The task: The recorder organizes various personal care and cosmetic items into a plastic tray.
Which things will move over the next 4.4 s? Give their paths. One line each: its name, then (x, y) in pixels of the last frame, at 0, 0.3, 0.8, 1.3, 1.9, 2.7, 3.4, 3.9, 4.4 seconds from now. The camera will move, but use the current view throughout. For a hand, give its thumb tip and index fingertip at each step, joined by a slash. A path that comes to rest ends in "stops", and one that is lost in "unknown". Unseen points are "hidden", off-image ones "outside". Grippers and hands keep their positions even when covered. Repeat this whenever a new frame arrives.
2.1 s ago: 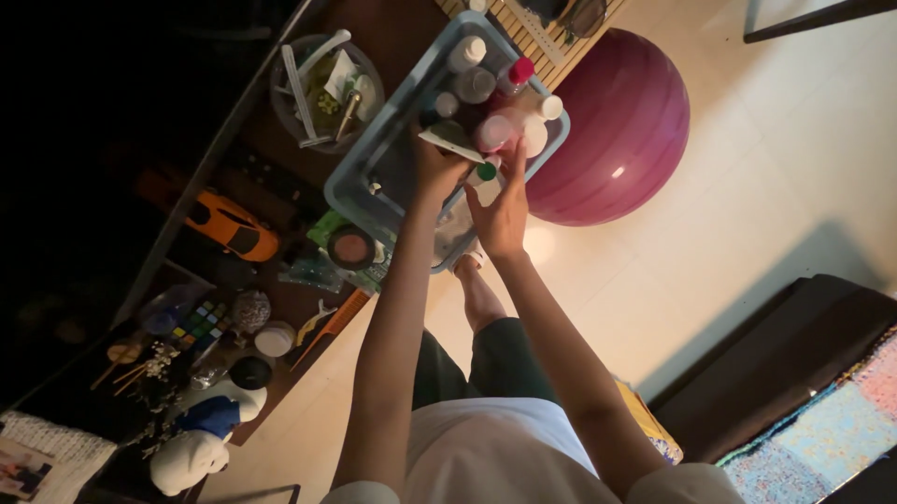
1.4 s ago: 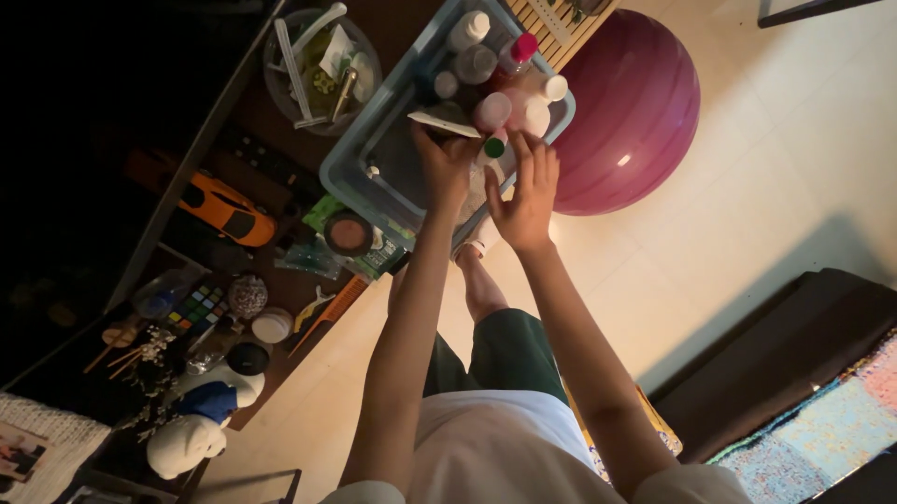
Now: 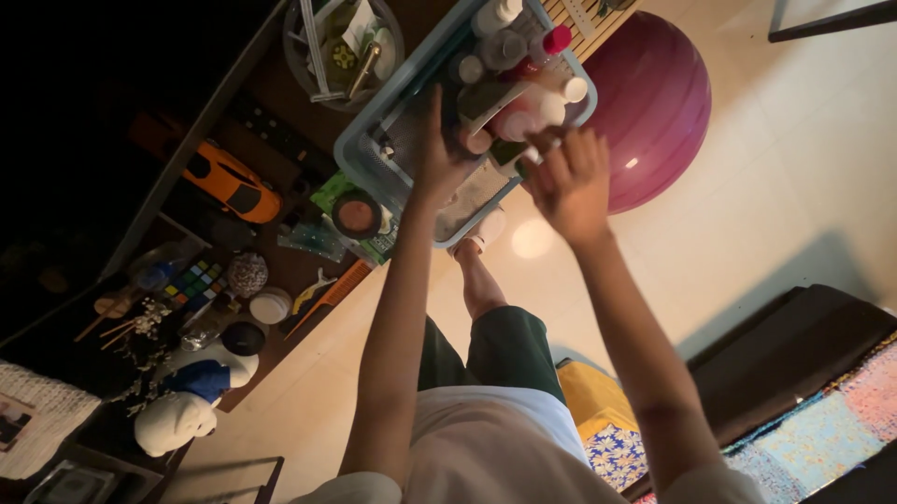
olive green squeeze tube: (486, 102) (487, 105) (487, 105) (472, 113) (453, 124) (481, 98) (476, 118) stops
slim dark bottle with teal cap: (451, 70) (451, 70) (457, 76) (625, 104) (540, 30) (524, 41) (512, 50) stops
clear bottle with magenta cap: (552, 43) (552, 43) (552, 43) hidden hidden (525, 66) (520, 74) stops
left hand: (488, 152)/(439, 85) (437, 111)/(433, 82) (428, 101)/(430, 63) (506, 83)/(518, 54) (411, 116)/(424, 97) (441, 96)/(448, 79) (411, 127)/(402, 94) (417, 115)/(420, 104) (435, 62)/(450, 45)
right hand: (524, 158)/(532, 135) (506, 217)/(500, 195) (506, 213)/(494, 193) (566, 71)/(608, 17) (517, 60)/(514, 11) (516, 83)/(522, 62) (563, 88)/(563, 66) (451, 189)/(448, 173) (446, 170)/(442, 151)

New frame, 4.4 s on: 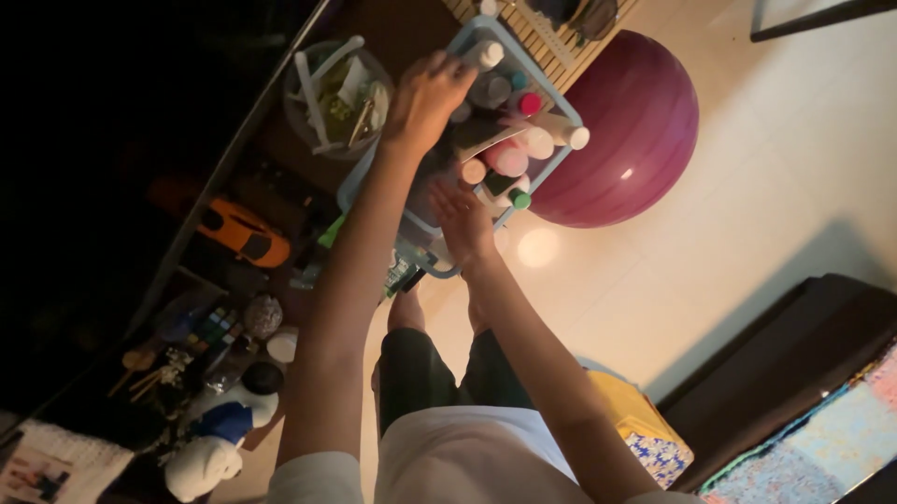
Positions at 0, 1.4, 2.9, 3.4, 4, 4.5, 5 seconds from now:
orange tail comb: (349, 318) (349, 318) (372, 298) (392, 285) (400, 295) (503, 171) (493, 132)
left hand: (449, 88)/(464, 72) (426, 256)/(423, 246) (368, 312)/(347, 288) (372, 320)/(361, 300) (369, 330)/(363, 313) (443, 247)/(429, 207) (462, 211)/(444, 177)
right hand: (461, 191)/(457, 173) (465, 211)/(457, 195) (418, 294)/(413, 288) (396, 293)/(403, 293) (385, 318)/(382, 311) (476, 216)/(505, 188) (475, 127)/(488, 73)

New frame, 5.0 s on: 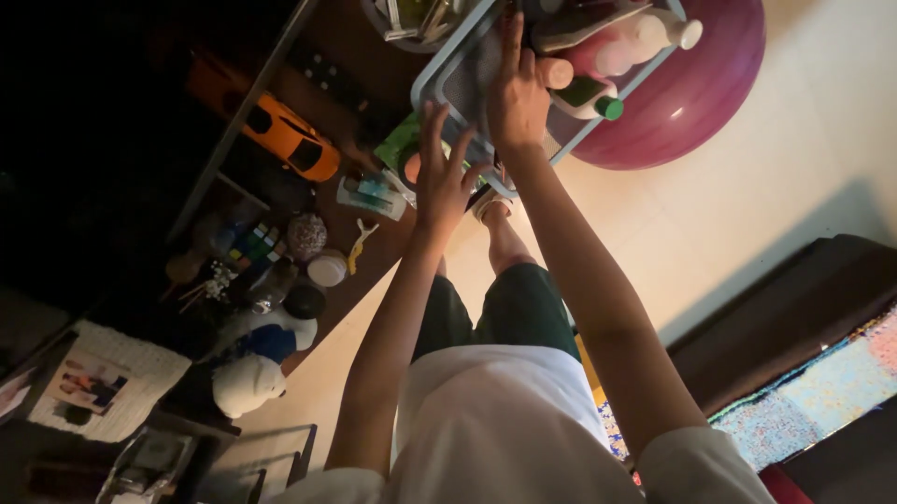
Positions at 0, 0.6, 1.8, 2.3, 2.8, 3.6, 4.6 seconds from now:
orange tail comb: (520, 80) (506, 53) (503, 46) stops
clear and teal packet: (371, 195) (371, 195) (315, 204) (296, 237) (438, 95) outside outside
yellow and white floss holder: (359, 245) (359, 245) (339, 214) (340, 226) (423, 157) (459, 47) hidden
left hand: (488, 162)/(474, 124) (490, 166)/(471, 128) (351, 256)/(344, 228) (345, 249)/(347, 236) (424, 156)/(422, 146) (447, 72)/(454, 47) (298, 239)/(295, 234)
right hand: (505, 72)/(528, 10) (503, 138)/(526, 71) (363, 223)/(335, 204) (360, 239)/(328, 214) (460, 105)/(462, 74) (507, 101)/(502, 84) (308, 248)/(308, 241)

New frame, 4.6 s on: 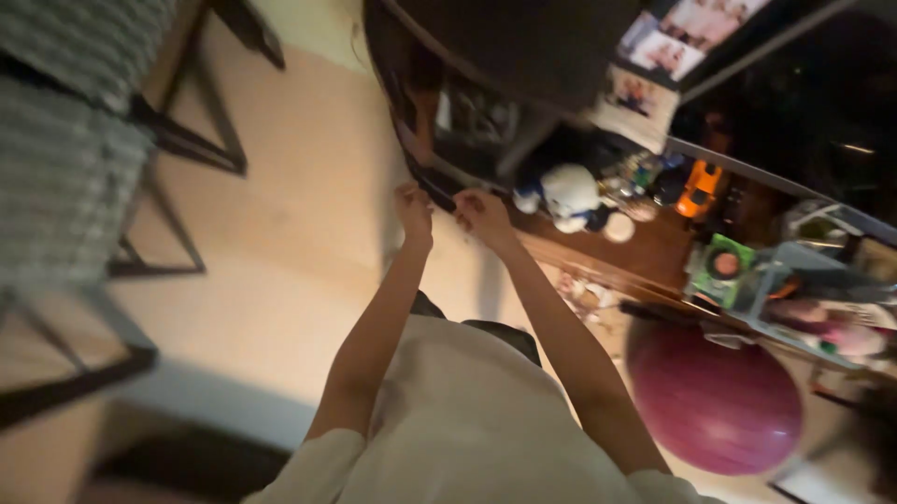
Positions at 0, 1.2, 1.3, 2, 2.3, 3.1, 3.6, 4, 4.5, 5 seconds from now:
wooden paddle hairbrush: hidden (411, 156) (421, 160) (663, 239) (725, 254) (712, 199) (747, 191) stops
small purple hairbrush: hidden (341, 130) (339, 132) (590, 235) (734, 209) (772, 198) (797, 191) stops
round blush compact: (725, 262) (725, 262) (725, 262) (725, 262) (725, 262) (725, 262) (698, 193) (729, 222) (827, 248) (814, 233)
left hand: (420, 187)/(418, 181) (348, 137)/(341, 120) (349, 142)/(358, 150) (548, 253)/(549, 257) (655, 219)/(656, 203) (706, 202)/(710, 191) (631, 207)/(676, 184) (665, 242)/(714, 204) (703, 198)/(733, 189) (677, 173)/(687, 152)
right hand: (455, 203)/(453, 199) (450, 230)/(440, 230) (458, 236)/(447, 231) (611, 312)/(616, 292) (676, 316)/(679, 300) (676, 246)/(674, 239) (705, 247)/(723, 245) (683, 247)/(704, 233) (774, 256)/(797, 251) (767, 239)/(781, 228)

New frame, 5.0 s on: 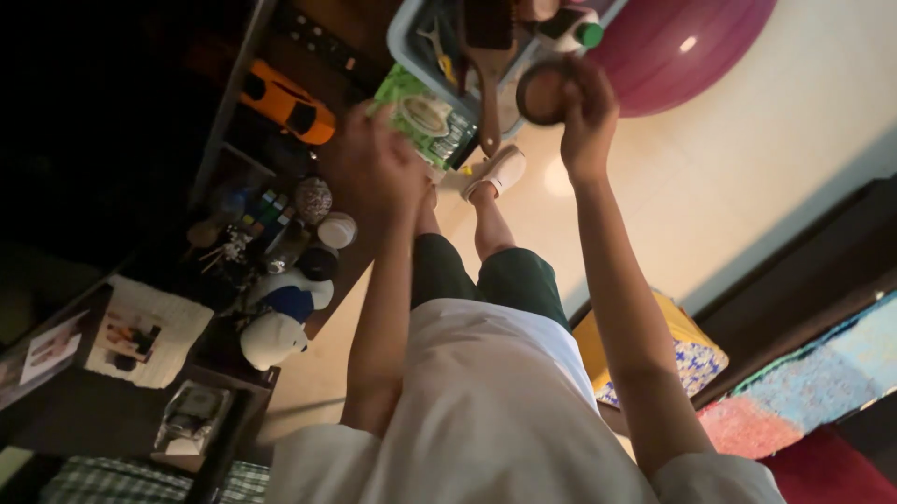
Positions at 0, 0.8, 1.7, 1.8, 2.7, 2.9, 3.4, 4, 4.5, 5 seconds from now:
wooden paddle hairbrush: (489, 42) (489, 42) (489, 42) (489, 42) (489, 42) (489, 42) (514, 21) (509, 45) (500, 53) (514, 58)
round blush compact: (548, 91) (451, 167) (547, 118) (550, 112) (552, 107) (558, 105) (555, 71) (530, 81) (528, 88) (526, 78)
small dark bottle: hidden (362, 98) outside outside outside outside stops
left hand: (411, 132)/(398, 105) (366, 129)/(368, 95) outside outside outside outside (504, 95)/(519, 20) (534, 115)/(536, 97) (501, 146)/(493, 133) (505, 138)/(497, 123)
right hand: (567, 86)/(569, 58) (464, 169)/(452, 139) (552, 125)/(559, 96) (552, 121)/(558, 91) (554, 113)/(558, 86) (560, 116)/(568, 87) (550, 74)/(558, 44) (530, 76)/(536, 50) (534, 90)/(523, 60) (558, 82)/(555, 65)

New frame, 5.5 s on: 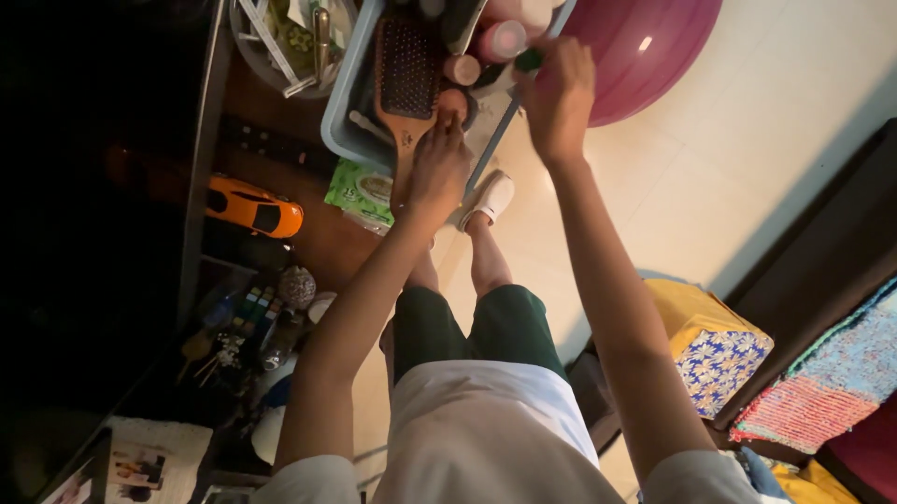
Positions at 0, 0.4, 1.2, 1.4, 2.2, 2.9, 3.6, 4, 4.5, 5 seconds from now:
white bottle with green cap: (516, 69) (498, 89) (512, 88) (512, 88) (511, 99) (522, 85) stops
metal nail clipper: (321, 42) (321, 42) (317, 34) (472, 133) hidden hidden hidden hidden hidden hidden
round white jar: (321, 305) (321, 305) (321, 305) (321, 305) (321, 305) (321, 305) (321, 305) (306, 269) (328, 247) hidden
round black-lidded jar: (310, 343) (310, 343) (310, 343) (310, 343) (310, 343) (310, 343) (276, 325) (259, 316) (286, 312) (306, 226)
left hand: (455, 160)/(453, 152) (458, 163)/(463, 134) (324, 51)/(301, 33) (459, 149)/(460, 142) (491, 121)/(493, 94) (456, 177)/(447, 173) (272, 315)/(268, 309) (284, 314)/(254, 302) (313, 315)/(276, 298) (329, 256)/(321, 216)
right hand: (521, 69)/(533, 47) (494, 91)/(507, 74) (534, 148)/(552, 127) (487, 158)/(513, 112) (529, 88)/(527, 61) (476, 189)/(469, 174) (351, 283)/(317, 263) (318, 276)/(286, 256) (340, 261)/(312, 237) (341, 290)/(326, 269)

